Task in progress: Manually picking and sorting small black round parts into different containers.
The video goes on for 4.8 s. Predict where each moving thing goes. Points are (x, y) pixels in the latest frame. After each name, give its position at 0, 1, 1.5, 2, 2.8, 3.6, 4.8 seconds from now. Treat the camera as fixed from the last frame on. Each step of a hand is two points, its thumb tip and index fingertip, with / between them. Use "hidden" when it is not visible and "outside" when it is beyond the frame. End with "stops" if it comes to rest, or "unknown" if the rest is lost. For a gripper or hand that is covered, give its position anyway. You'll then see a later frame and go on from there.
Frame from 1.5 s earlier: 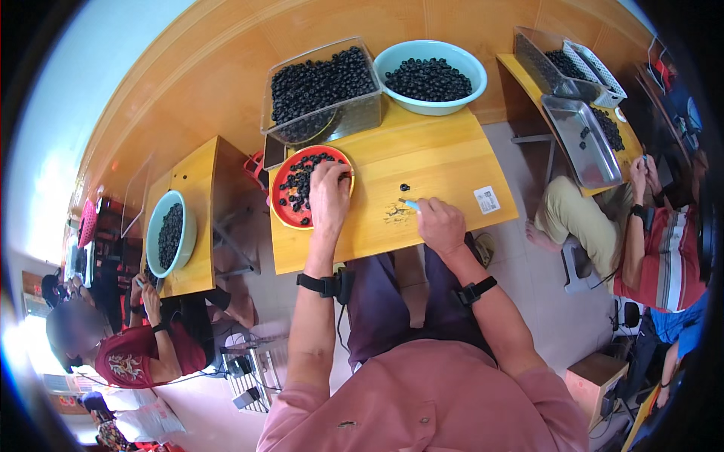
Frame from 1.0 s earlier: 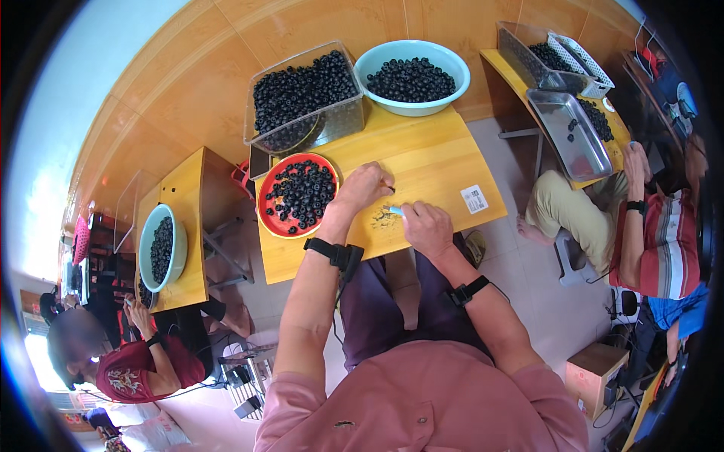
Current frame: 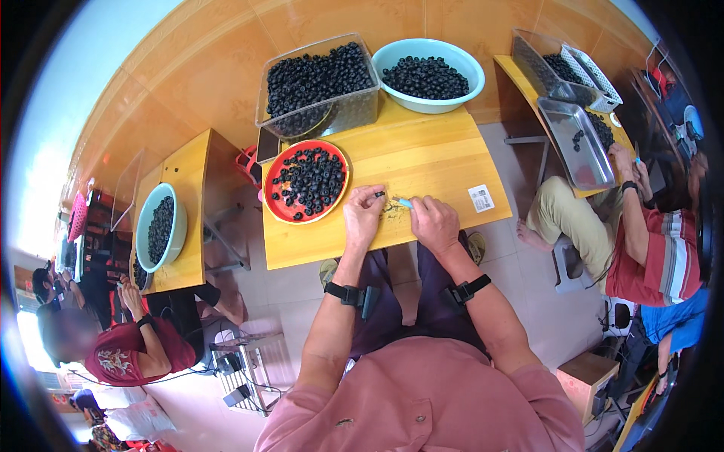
red round floral tray: (307, 182) (307, 182) (307, 182) (307, 182) (304, 183) (313, 178) (333, 192)
light blue craft knife: (408, 205) (409, 207) (412, 203) (415, 205) (422, 184) (438, 186) (438, 186)
small black round part: (379, 194) (393, 201) (391, 201) (379, 205) hidden hidden hidden
left hand: (383, 199)/(382, 190) (396, 206)/(392, 189) (395, 205)/(388, 190) (385, 204)/(384, 197) (293, 209)/(277, 203) (297, 207)/(288, 203) (317, 225)/(302, 210)
right hand: (415, 207)/(417, 206) (414, 209)/(416, 205) (415, 206)/(417, 204) (419, 207)/(421, 205) (425, 189)/(426, 173) outside (368, 194)/(368, 194)

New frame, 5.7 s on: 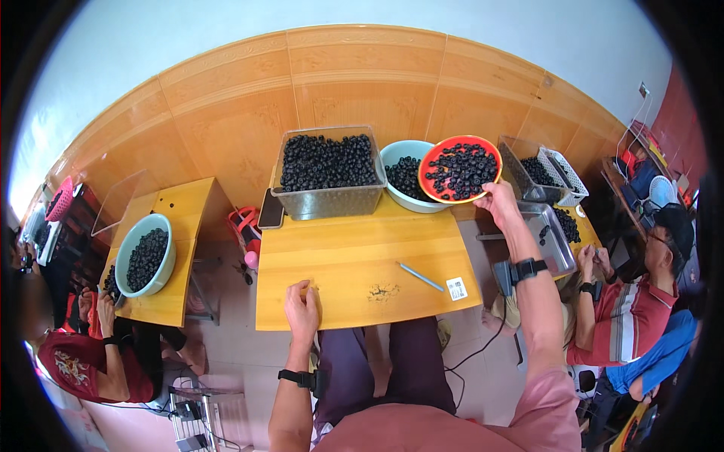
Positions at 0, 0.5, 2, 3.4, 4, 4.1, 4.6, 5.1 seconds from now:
red round floral tray: (460, 169) (451, 153) (379, 126) (361, 160) (355, 156) (361, 159) (373, 160) (415, 243)
left hand: (309, 290)/(306, 282) (312, 292)/(308, 284) (306, 226)/(292, 206) (365, 160)/(349, 155) (288, 179)/(280, 171) (290, 189)/(282, 181) (309, 255)/(305, 245) (339, 263)/(325, 246)
right hand: (484, 185)/(478, 180) (470, 163)/(479, 158) (406, 135)/(412, 128) (372, 162)/(366, 163) (374, 165)/(370, 161) (381, 170)/(377, 166) (397, 176)/(392, 173) (446, 251)/(440, 251)

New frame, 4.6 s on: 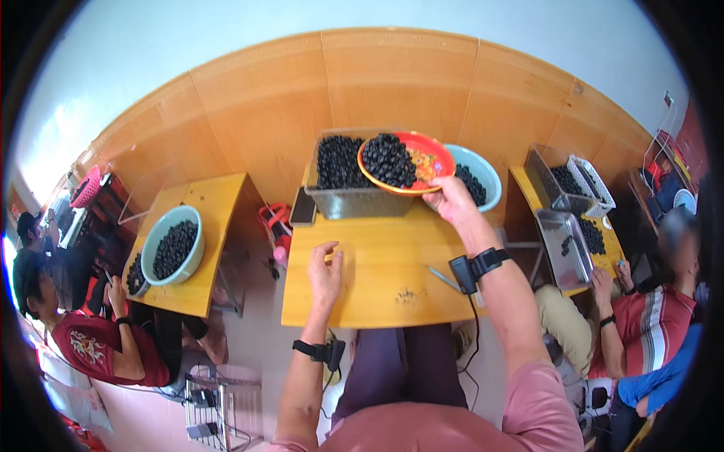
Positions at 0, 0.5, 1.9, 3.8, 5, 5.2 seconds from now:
red round floral tray: (406, 163) (444, 248) (423, 239) (433, 238) (315, 291) (301, 296)
left hand: (339, 254)/(335, 244) (368, 263)/(355, 246) (400, 231)/(399, 224) (412, 306)/(398, 269) (294, 322)/(278, 303) (278, 322)/(263, 307)
right hand: (429, 179)/(424, 176) (475, 256)/(468, 256) (437, 249)/(440, 231) (438, 196)/(446, 201) (424, 286)/(426, 274) (446, 287)/(450, 276)

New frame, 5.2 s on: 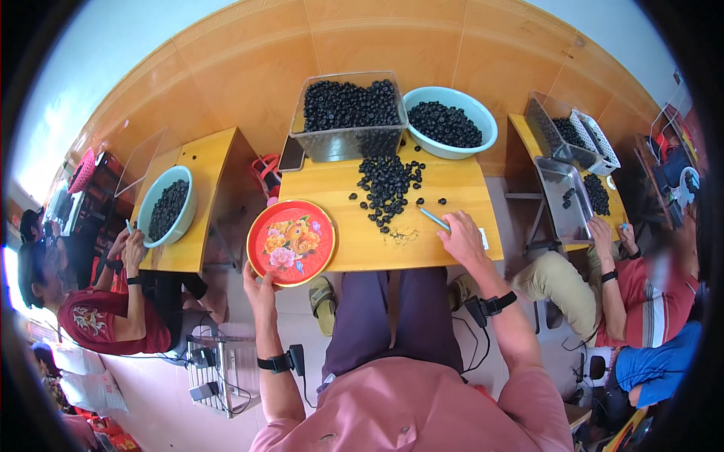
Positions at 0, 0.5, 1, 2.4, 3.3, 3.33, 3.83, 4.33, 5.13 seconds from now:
red round floral tray: (292, 243) (307, 215) (322, 199) stops
light blue craft knife: (437, 220) (435, 221) (430, 218) (442, 216) (430, 213) (430, 214) (420, 220) (412, 224) (405, 229)
small black round part: hidden hidden hidden hidden (380, 224) (381, 225) (387, 219) (393, 219) (395, 221)
left hand: (270, 271)/(255, 257) (294, 245)/(272, 233) (312, 232)/(297, 222) (387, 232)/(390, 227) (386, 231)/(385, 221) (386, 230)/(385, 220) (391, 225)/(389, 216) (394, 228)/(391, 220) (395, 231)/(389, 213)
right hand: (440, 231)/(444, 220) (442, 227)/(443, 223) (440, 227)/(443, 222) (449, 224)/(450, 215) (433, 214)/(422, 215) (433, 214)/(422, 215) (421, 222)/(423, 215) (416, 229)/(416, 223) (415, 235)/(412, 226)

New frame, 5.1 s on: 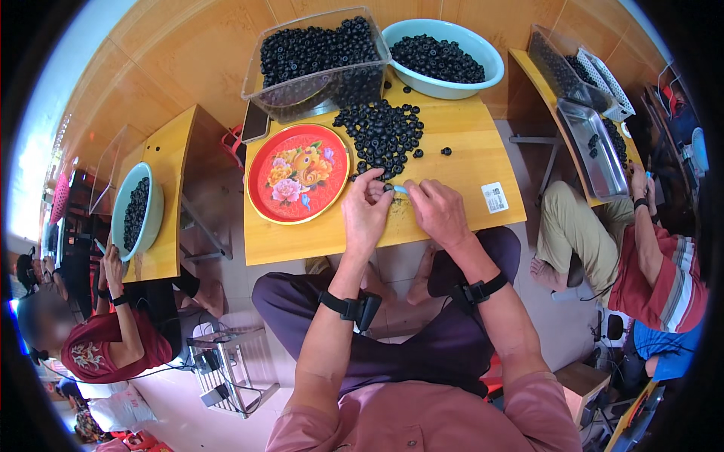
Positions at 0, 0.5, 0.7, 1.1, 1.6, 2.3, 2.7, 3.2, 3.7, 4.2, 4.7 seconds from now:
light blue craft knife: (403, 190) (408, 185) (408, 184) (408, 182) (407, 181) (408, 182) (411, 181) (413, 179) (405, 188) (404, 190) (410, 182)
small black round part: (388, 186) (384, 188) (384, 186) (369, 186) (317, 143) stops
small black round part: hidden hidden hidden hidden hidden (372, 191) (386, 192) (383, 183) stops
left hand: (391, 193)/(381, 172) (389, 192)/(377, 177) (387, 192)/(379, 177) (370, 187)/(366, 178) (358, 203)/(362, 180) (371, 198)/(368, 184) (389, 197)/(382, 190) (388, 187)/(383, 178) stops

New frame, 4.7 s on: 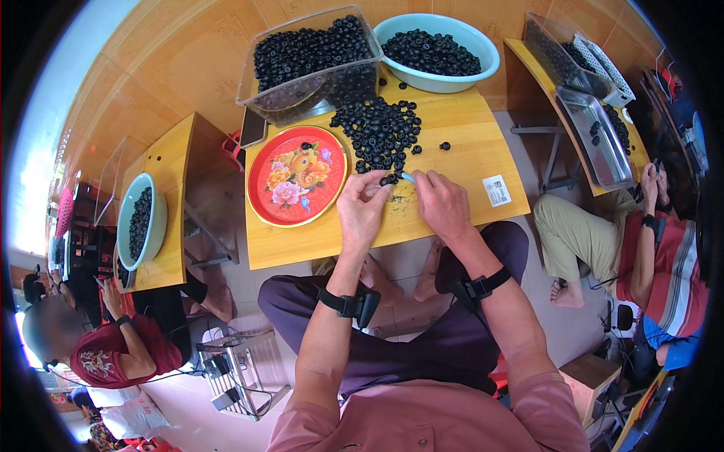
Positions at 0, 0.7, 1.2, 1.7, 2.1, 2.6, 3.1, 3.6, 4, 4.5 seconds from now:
small black round part: (385, 181) (320, 160) stops
small black round part: hidden hidden (378, 178) (384, 183) (390, 182) (390, 183) (384, 182) (368, 183) (311, 171) (311, 171)
left hand: (390, 188)/(382, 173) (368, 182)/(372, 170) (380, 181)/(379, 173) (387, 188)/(383, 176) (393, 189)/(385, 173) (394, 189)/(382, 172) (390, 188)/(377, 171) (371, 183)/(368, 173) (375, 178)/(369, 168) (394, 185)/(385, 176)

